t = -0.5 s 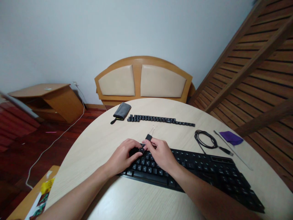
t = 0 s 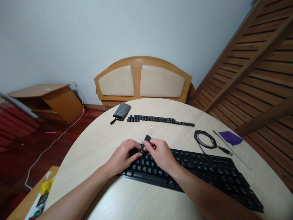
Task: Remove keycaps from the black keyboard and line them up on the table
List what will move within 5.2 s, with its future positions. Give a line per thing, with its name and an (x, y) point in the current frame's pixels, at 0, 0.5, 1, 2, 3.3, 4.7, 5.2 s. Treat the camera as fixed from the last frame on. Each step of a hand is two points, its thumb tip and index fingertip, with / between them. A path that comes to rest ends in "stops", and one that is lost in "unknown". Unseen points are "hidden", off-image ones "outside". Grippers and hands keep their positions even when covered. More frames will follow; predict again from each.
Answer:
black wire keycap puller: (147, 139) (148, 139) (148, 138) (148, 138) (147, 139) (146, 144) (147, 146)
black keycap: (142, 151) (143, 152) (143, 152) (140, 125) (140, 120) stops
left hand: (141, 154)/(142, 150) (142, 154)/(144, 152) (142, 154)/(145, 152) (139, 126)/(141, 125) (140, 122)/(142, 120) (144, 145)/(145, 145) (144, 146)/(146, 146)
right hand: (144, 141)/(142, 149) (144, 142)/(144, 147) (144, 142)/(143, 147) (144, 142)/(144, 147) (143, 142)/(144, 149) (145, 146)/(145, 149) (144, 149)/(146, 152)

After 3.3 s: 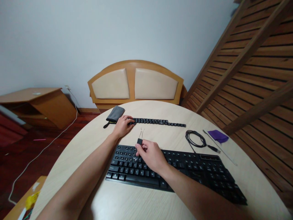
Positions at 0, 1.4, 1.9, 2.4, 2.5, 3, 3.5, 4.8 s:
black wire keycap puller: (140, 141) (138, 146) (139, 148) (140, 146) (140, 146) (140, 145) (140, 145) (144, 139)
left hand: (133, 125)/(135, 122) (136, 148)/(138, 148) (136, 149)/(139, 149) (136, 149)/(139, 148) (136, 149)/(139, 148) (135, 153)/(138, 149) (138, 160)/(139, 154) (138, 154)/(139, 151)
right hand: (136, 145)/(136, 151) (136, 148)/(137, 152) (136, 152)/(138, 154) (138, 148)/(142, 153) (138, 148)/(142, 154) (137, 147)/(138, 152) (138, 147)/(138, 153) (141, 141)/(139, 147)

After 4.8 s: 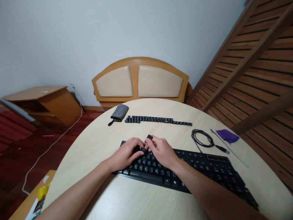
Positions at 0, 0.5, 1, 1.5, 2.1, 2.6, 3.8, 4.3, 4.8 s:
black keycap: (144, 150) (144, 149) (145, 149) (145, 150) (141, 130) (142, 121) stops
left hand: (144, 152)/(145, 149) (142, 151)/(144, 147) (142, 151)/(146, 146) (143, 154)/(147, 150) (140, 132)/(142, 129) (142, 123)/(143, 121) (142, 123)/(142, 121) (141, 119)/(142, 118) (146, 138)/(145, 147)

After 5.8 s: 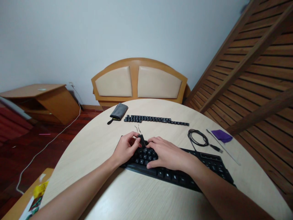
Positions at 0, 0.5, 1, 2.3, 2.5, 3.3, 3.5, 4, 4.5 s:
black wire keycap puller: (141, 138) (141, 137) (144, 142) (140, 135) (141, 135) (137, 133) stops
black keycap: hidden hidden hidden (145, 147) (146, 147) (147, 140) (146, 140) (143, 112) (143, 121)
left hand: (142, 138)/(141, 139) (142, 137)/(141, 138) (144, 142)/(144, 147) (144, 138)/(143, 141) (143, 138)/(143, 140) (140, 135)/(139, 140) stops
right hand: (148, 168)/(145, 148) (145, 160)/(145, 149) (146, 155)/(146, 150) (146, 151)/(145, 146) (146, 152)/(145, 142) (147, 143)/(145, 137) (147, 142)/(145, 139) (143, 114)/(142, 112) (144, 122)/(143, 120)

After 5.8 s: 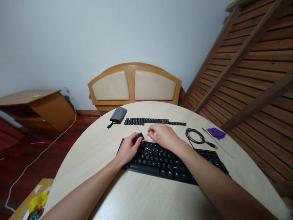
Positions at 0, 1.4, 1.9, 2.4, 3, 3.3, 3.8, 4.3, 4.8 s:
black wire keycap puller: (141, 136) (148, 142) (146, 140) (147, 141) (144, 141) stops
black keycap: hidden hidden hidden (153, 150) (153, 149) (153, 149) (153, 150) (154, 146) (151, 121)
left hand: (143, 137)/(142, 142) (149, 144)/(147, 150) (148, 143)/(147, 148) (149, 145)/(147, 148) (149, 144)/(149, 145) (149, 144)/(148, 146) (149, 146)/(148, 148) (147, 144)/(147, 146) (147, 145)/(147, 147)
right hand: (149, 134)/(148, 133) (153, 154)/(152, 152) (152, 156)/(152, 152) (154, 155)/(151, 147) (156, 152)/(152, 146) (155, 152)/(152, 149) (152, 153)/(151, 152) (154, 148)/(152, 147) (150, 122)/(149, 120)

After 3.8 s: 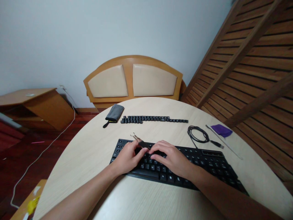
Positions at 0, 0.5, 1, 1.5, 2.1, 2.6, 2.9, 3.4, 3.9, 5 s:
black keycap: (152, 153) (153, 149) (150, 119) (146, 122) stops
right hand: (151, 156)/(150, 155) (153, 150)/(151, 148) (149, 121)/(147, 118) (147, 123)/(145, 121) (145, 123)/(143, 121) (146, 123)/(143, 119) (151, 133)/(146, 126) (156, 171)/(151, 149) (154, 170)/(150, 151) (155, 164)/(152, 155)

